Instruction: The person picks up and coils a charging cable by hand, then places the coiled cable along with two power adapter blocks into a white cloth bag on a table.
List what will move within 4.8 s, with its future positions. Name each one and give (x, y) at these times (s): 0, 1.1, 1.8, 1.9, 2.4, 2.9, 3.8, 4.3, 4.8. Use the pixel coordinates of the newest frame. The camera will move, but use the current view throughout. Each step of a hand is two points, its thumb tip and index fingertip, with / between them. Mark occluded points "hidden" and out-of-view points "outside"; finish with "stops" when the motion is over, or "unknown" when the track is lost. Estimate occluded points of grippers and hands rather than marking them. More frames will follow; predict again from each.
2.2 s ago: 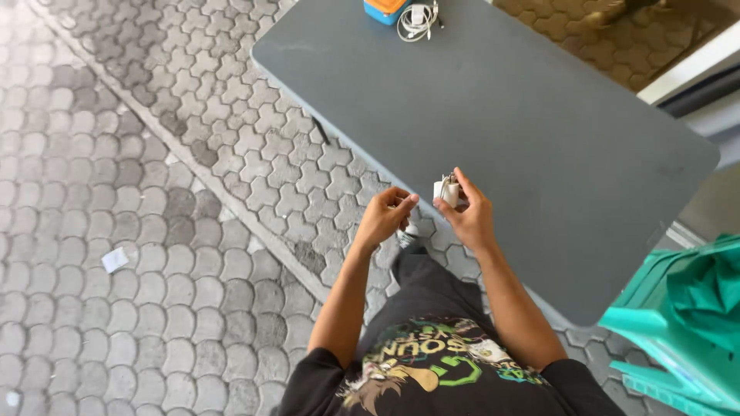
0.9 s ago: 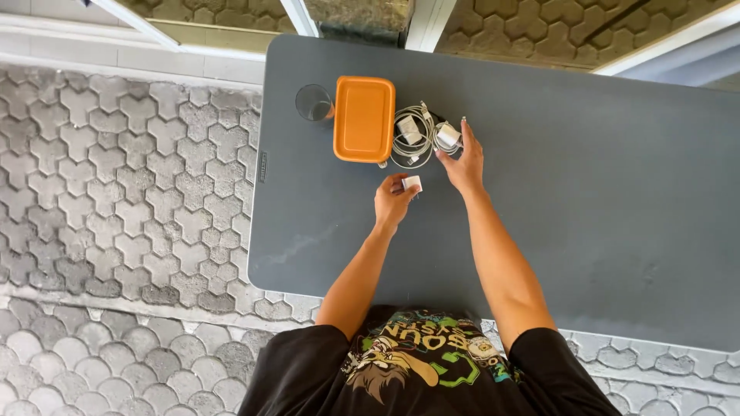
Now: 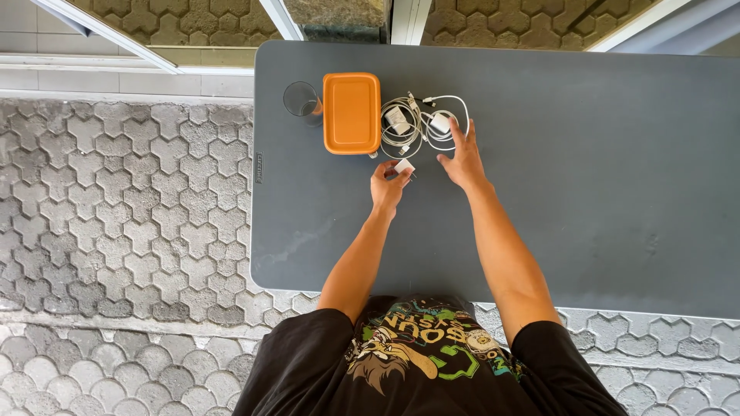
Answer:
white charger with long cable: (441, 124) (447, 127) (433, 134) (430, 135) (445, 128) (445, 128) (445, 128) (445, 128) hidden
small white power adapter block: (405, 168) (402, 170) (404, 168) (404, 168) (406, 164) (406, 151) (416, 158) hidden hidden
left hand: (409, 169)/(396, 162) (406, 172)/(394, 164) (408, 169)/(395, 162) (409, 169)/(395, 162) (410, 167)/(394, 161) (403, 162)/(396, 154) (459, 219)/(460, 219) outside outside
right hand: (439, 159)/(452, 119) (457, 137)/(474, 118) (445, 140)/(448, 124) (442, 142)/(448, 122) (448, 139)/(460, 117) (413, 162)/(415, 151) (474, 226)/(481, 213) outside outside

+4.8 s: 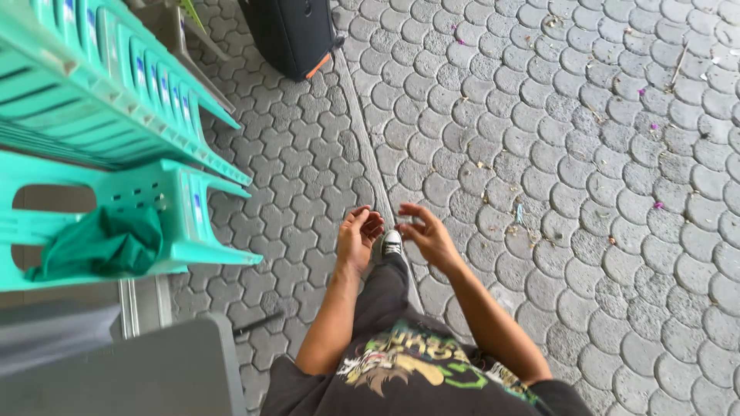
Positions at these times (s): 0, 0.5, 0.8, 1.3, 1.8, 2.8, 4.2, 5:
left hand: (364, 211)/(366, 208) (426, 11)/(428, 10) outside outside outside outside outside outside
right hand: (402, 226)/(402, 203) (451, 25)/(450, 18) outside outside outside outside outside outside

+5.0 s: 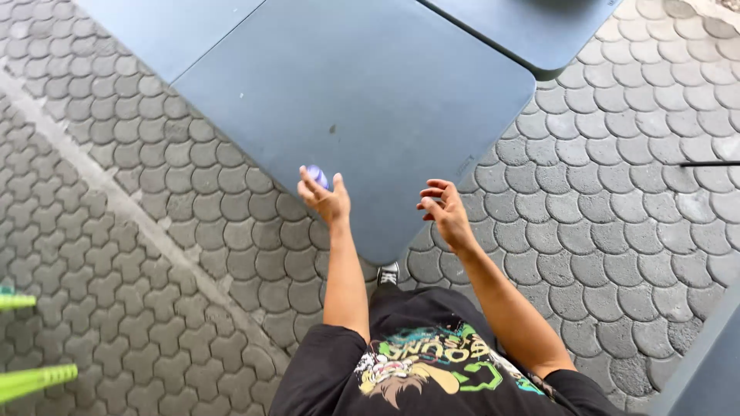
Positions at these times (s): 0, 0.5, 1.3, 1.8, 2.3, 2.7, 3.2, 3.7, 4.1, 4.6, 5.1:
small purple bottle: (316, 178) (432, 129) outside outside outside outside (655, 2) (690, 78) (647, 216) (588, 391) outside
white cloth tote bag: hidden hidden outside outside outside outside outside (590, 101) (563, 245) (525, 411) outside
left hand: (339, 174)/(302, 166) (435, 125)/(424, 114) outside outside outside outside outside (667, 78)/(661, 84) (631, 241)/(633, 247) outside outside
right hand: (425, 199)/(431, 183) (462, 151)/(474, 131) (632, 14)/outside outside outside outside outside (676, 29)/(658, 22) (617, 222)/(573, 233) (517, 399)/outside outside

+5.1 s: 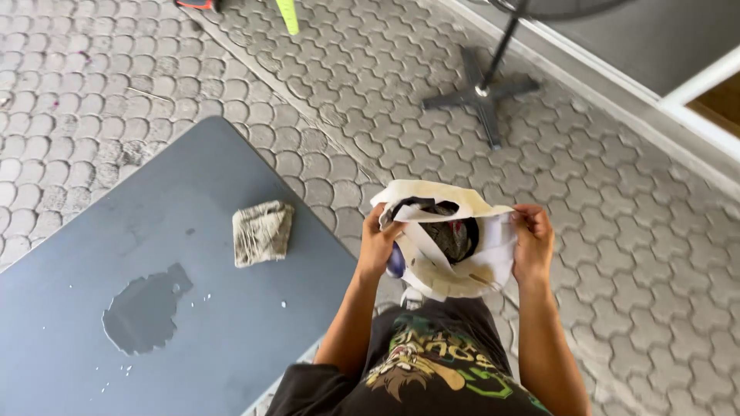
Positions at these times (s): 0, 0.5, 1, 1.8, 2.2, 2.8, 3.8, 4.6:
small purple bottle: (395, 261) (377, 112) (277, 42) (147, 28) outside outside outside outside
white cloth tote bag: (445, 235) (395, 109) (296, 32) outside outside outside outside outside
left hand: (411, 219)/(406, 215) (371, 77)/(369, 71) (274, 12)/(262, 10) (132, 9)/(132, 14) outside outside outside outside
right hand: (512, 216)/(513, 209) (396, 84)/(399, 57) (290, 24)/(279, 3) outside outside outside outside outside

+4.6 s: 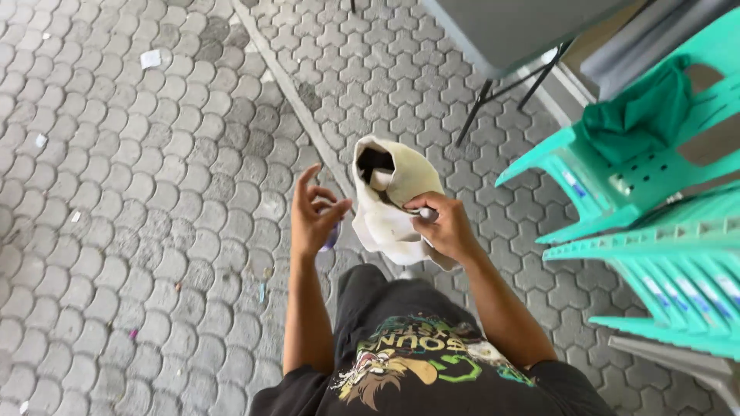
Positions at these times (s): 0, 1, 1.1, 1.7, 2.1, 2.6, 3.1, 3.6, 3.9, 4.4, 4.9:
small purple bottle: (331, 236) outside outside outside outside outside outside outside outside outside outside
white cloth tote bag: (398, 202) outside outside outside outside outside outside outside outside outside outside
left hand: (348, 201)/(316, 168) outside outside outside outside outside outside outside outside outside outside
right hand: (414, 221)/(408, 210) outside outside outside outside outside outside outside outside outside outside

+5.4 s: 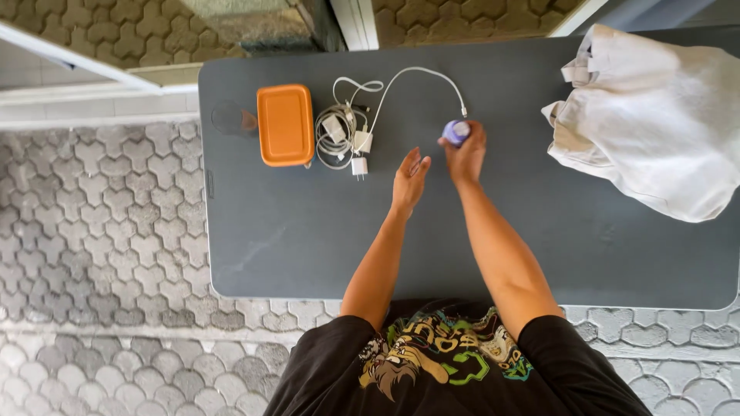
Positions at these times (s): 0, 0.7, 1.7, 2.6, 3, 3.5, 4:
small purple bottle: (458, 133) (432, 145) hidden hidden hidden hidden hidden
left hand: (428, 158)/(418, 150) (514, 221)/(518, 218) outside outside outside outside outside
right hand: (437, 143)/(462, 125) (507, 242)/(527, 225) outside outside outside outside outside

